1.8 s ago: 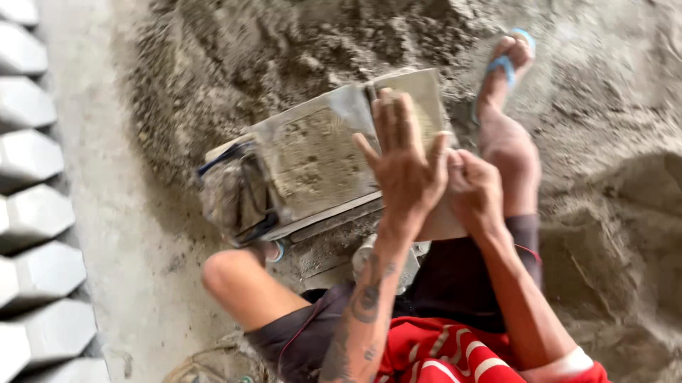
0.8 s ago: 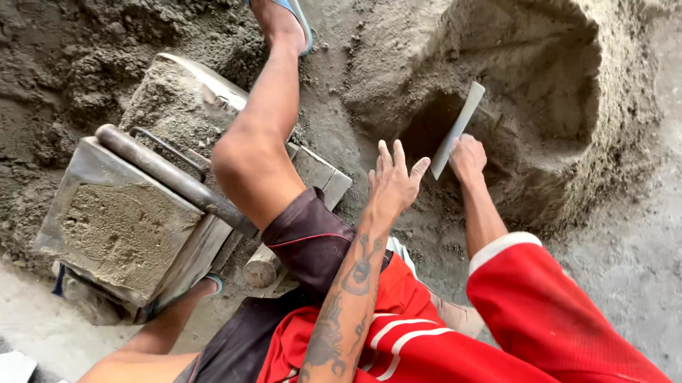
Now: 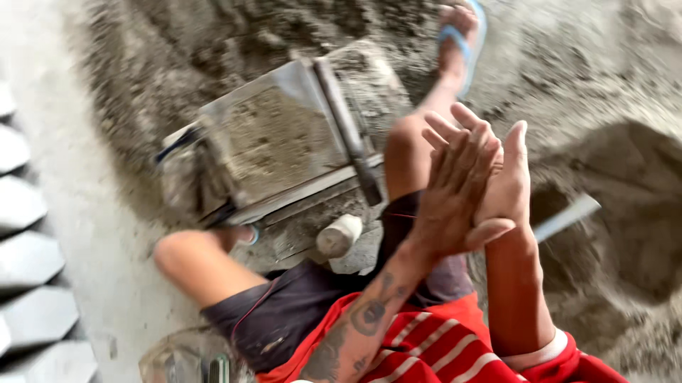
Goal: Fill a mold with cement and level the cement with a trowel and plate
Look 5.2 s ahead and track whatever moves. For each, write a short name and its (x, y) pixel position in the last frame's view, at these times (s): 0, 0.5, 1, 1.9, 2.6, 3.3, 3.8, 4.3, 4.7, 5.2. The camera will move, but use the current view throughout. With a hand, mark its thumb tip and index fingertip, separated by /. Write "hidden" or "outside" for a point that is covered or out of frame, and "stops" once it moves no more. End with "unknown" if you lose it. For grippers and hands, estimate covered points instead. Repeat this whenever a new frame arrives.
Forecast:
hexagonal metal press plate with handle: (190, 179) (190, 179) (190, 179) (190, 179) (190, 179) (190, 179) (190, 179) (181, 191) (114, 203) (234, 140)
left hand: (512, 223)/(490, 145) (247, 180)/(208, 182) (274, 181)/(230, 173) (278, 178)/(239, 162) (278, 174)/(245, 158) (262, 180)/(254, 140) (183, 193)/(158, 198) (203, 192)/(173, 189) (148, 204)/(100, 206) (241, 152)/(221, 130)
right hand: (527, 127)/(454, 109) (355, 126)/(325, 142) (351, 134)/(327, 151) (339, 143)/(320, 160) (321, 154)/(312, 166) (255, 154)/(229, 135) (161, 190)/(141, 169) (180, 177)/(177, 175) (130, 186)/(109, 187) (258, 156)/(239, 121)

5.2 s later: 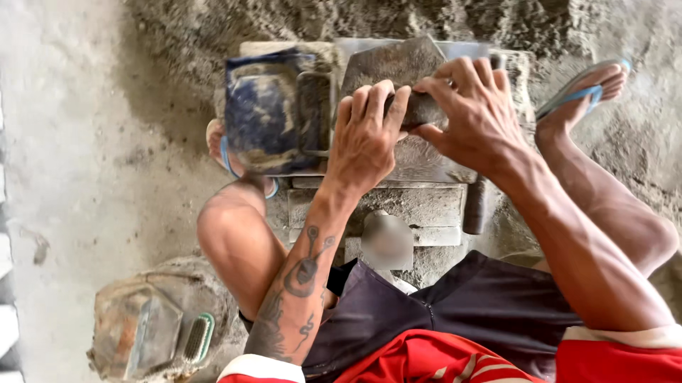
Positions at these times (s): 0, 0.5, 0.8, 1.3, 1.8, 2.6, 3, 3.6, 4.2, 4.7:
hexagonal metal press plate with handle: (396, 101) (424, 116) (422, 114) (422, 106) (410, 109) stops
thick metal rod: (482, 160) (482, 160) (482, 160) (482, 160) (482, 160) (482, 160) (482, 160) (488, 145) (431, 161) (632, 43)
left hand: (397, 119)/(401, 84) (413, 130)/(432, 102) (413, 130)/(430, 99) (409, 117)/(427, 86) (402, 125)/(419, 91) (403, 120)/(421, 94) (404, 118)/(418, 91) (352, 93)/(290, 92) (358, 96)/(290, 94) (358, 107)/(292, 94)
right hand: (415, 132)/(423, 85) (436, 141)/(443, 104) (434, 138)/(442, 100) (421, 131)/(442, 92) (411, 136)/(433, 98) (428, 129)/(433, 99) (418, 124)/(425, 104) (484, 159)/(472, 184) (432, 163)/(426, 206) (627, 97)/(515, 138)

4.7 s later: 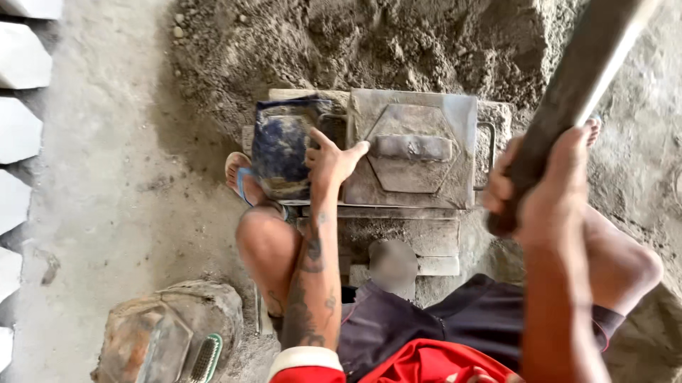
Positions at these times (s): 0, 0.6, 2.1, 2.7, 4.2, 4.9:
hexagonal metal press plate with handle: (412, 148) (412, 148) (412, 148) (412, 148) (412, 148) (409, 206)
thick metal rod: (573, 96) (421, 180) (454, 182) (457, 198) (525, 166) (522, 175)
square metal mold with hexagonal cavity: (411, 149) (411, 149) (411, 149) (411, 149) (411, 149) (411, 206)
left hand: (367, 142)/(310, 131) (366, 140)/(304, 126) (369, 137)/(311, 127) (371, 136)/(313, 125) (343, 110)/(324, 132) (327, 187)/(325, 205)
right hand: (571, 131)/(497, 162) (430, 192)/(421, 230) (469, 182)/(449, 223) (468, 201)/(449, 236) (522, 176)/(530, 178) (472, 173)/(468, 183)

